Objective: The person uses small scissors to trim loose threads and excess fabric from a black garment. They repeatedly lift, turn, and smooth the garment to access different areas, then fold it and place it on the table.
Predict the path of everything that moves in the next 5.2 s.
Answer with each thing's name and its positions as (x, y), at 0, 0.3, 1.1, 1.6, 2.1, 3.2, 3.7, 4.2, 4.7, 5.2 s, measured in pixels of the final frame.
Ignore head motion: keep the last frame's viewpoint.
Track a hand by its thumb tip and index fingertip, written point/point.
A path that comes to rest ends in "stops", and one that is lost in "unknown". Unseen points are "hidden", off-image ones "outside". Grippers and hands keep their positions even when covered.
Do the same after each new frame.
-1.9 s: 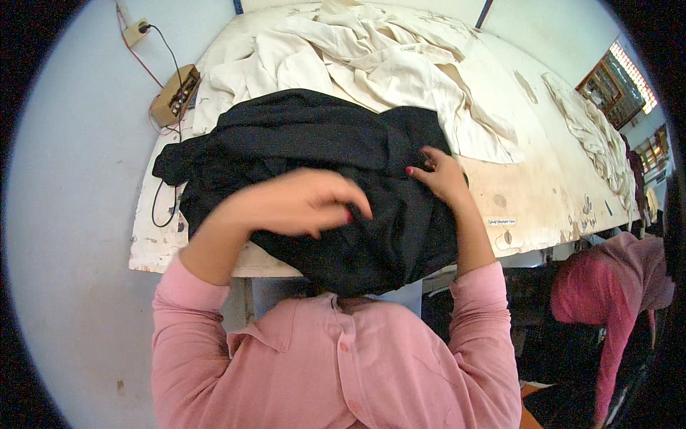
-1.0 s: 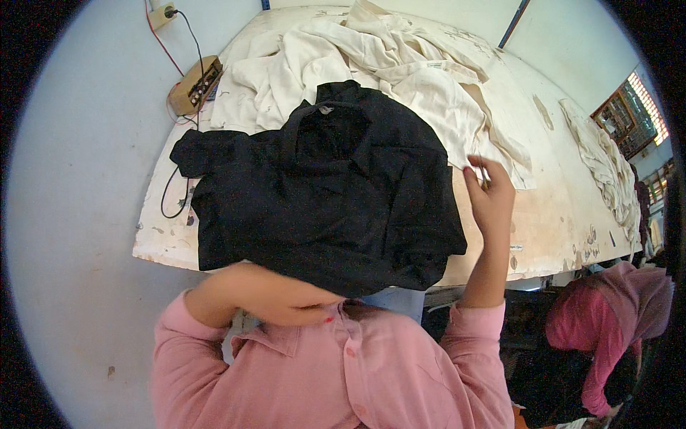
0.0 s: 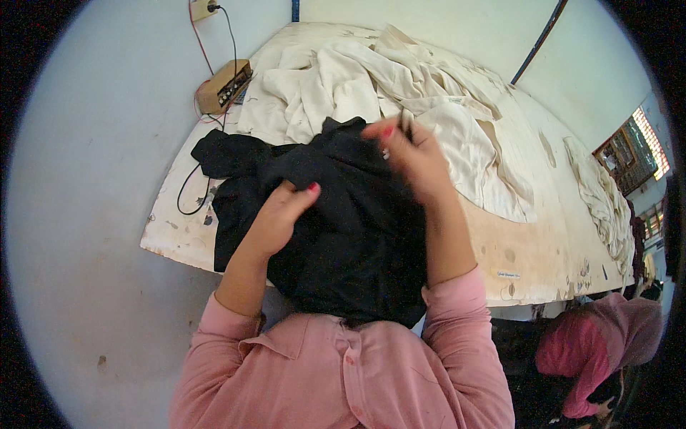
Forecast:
black garment with white flower: (332, 220) (322, 232) (319, 213) (305, 213) (338, 137) (332, 229) (340, 220) (360, 226) (373, 220) (369, 224)
small thread snips: (387, 152) (428, 191) (498, 272) (377, 168) hidden (385, 157) (443, 156) (505, 193) (562, 211) (563, 236)
left hand: (318, 191)/(318, 177) (256, 244)/(253, 202) (204, 167)/(206, 154) (201, 196)/(195, 167) (131, 87)/(138, 76) (309, 139)/(299, 139) (283, 130)/(265, 142) (258, 117)/(242, 142) (187, 128)/(177, 143) (167, 128)/(160, 144)
right hand: (376, 130)/(367, 134) (349, 173)/(343, 136) (473, 269)/(477, 259) (377, 172)/(378, 152) (610, 177)/(620, 176) (371, 159)/(376, 136) (434, 169)/(426, 165) (497, 201)/(491, 199) (553, 214)/(550, 209) (551, 238)/(545, 233)

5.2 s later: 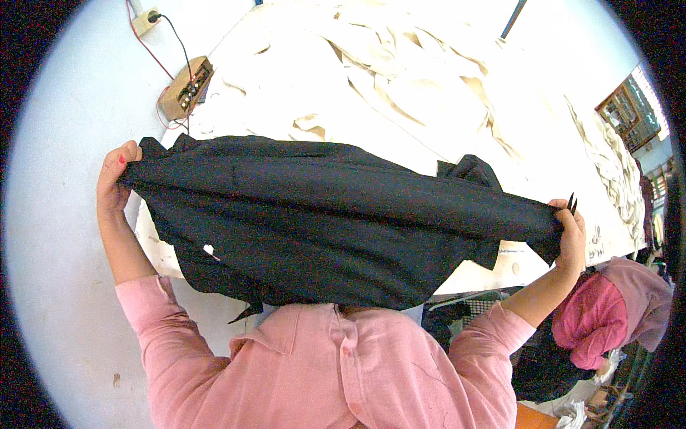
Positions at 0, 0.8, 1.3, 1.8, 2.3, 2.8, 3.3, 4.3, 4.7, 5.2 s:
black garment with white flower: (327, 220) (298, 219) (293, 218) (296, 217) (289, 224) (284, 220) (286, 229) (277, 227) (281, 227) (279, 232)
small thread snips: (571, 207) (449, 197) (438, 204) (480, 228) (415, 221) (410, 197) (359, 171) (487, 209) (452, 196) (378, 200)
left hand: (122, 155)/(122, 170) (409, 221)/(414, 180) (365, 163)/(371, 169) (207, 106)/(214, 101) (337, 206)/(333, 205) (225, 146)/(240, 150) (275, 166)/(257, 136) (180, 119)/(195, 118) (245, 156)/(264, 171) (292, 184)/(290, 174)
right hand: (558, 208)/(550, 203) (409, 204)/(412, 204) (395, 207)/(398, 208) (443, 239)/(448, 238) (373, 235)/(374, 232) (373, 203)/(382, 170) (318, 184)/(326, 183) (462, 206)/(455, 199) (418, 188)/(426, 170) (334, 204)/(341, 182)

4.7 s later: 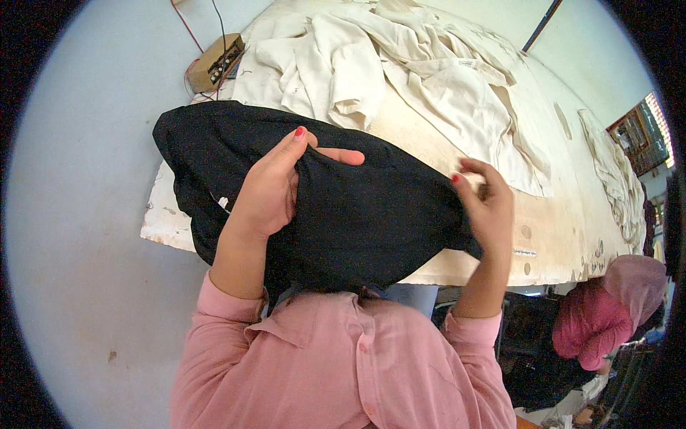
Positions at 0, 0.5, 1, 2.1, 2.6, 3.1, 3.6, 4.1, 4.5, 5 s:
black garment with white flower: (322, 204) (322, 207) (327, 206) (322, 204) (325, 202) (329, 198) (335, 198) (337, 156) (342, 155) (347, 186)
small thread snips: (482, 192) (423, 186) (428, 191) (415, 186) (409, 185) (435, 183) (471, 218) (555, 163) (568, 181) (479, 146)
left hand: (296, 127)/(317, 144) (344, 160)/(340, 151) (359, 172)/(372, 152) (367, 174)/(391, 164) (370, 173)/(392, 164) (373, 176)/(395, 166) (212, 94)/(230, 86) (97, 115)/(112, 95) (83, 112)/(92, 102) (337, 136)/(328, 84)
right hand: (452, 181)/(460, 166) (380, 186)/(390, 165) (400, 176)/(400, 170) (413, 200)/(425, 166) (414, 196)/(421, 168) (402, 200)/(418, 160) (445, 227)/(449, 214) (543, 166)/(548, 147) (555, 180)/(561, 162) (455, 158)/(447, 151)

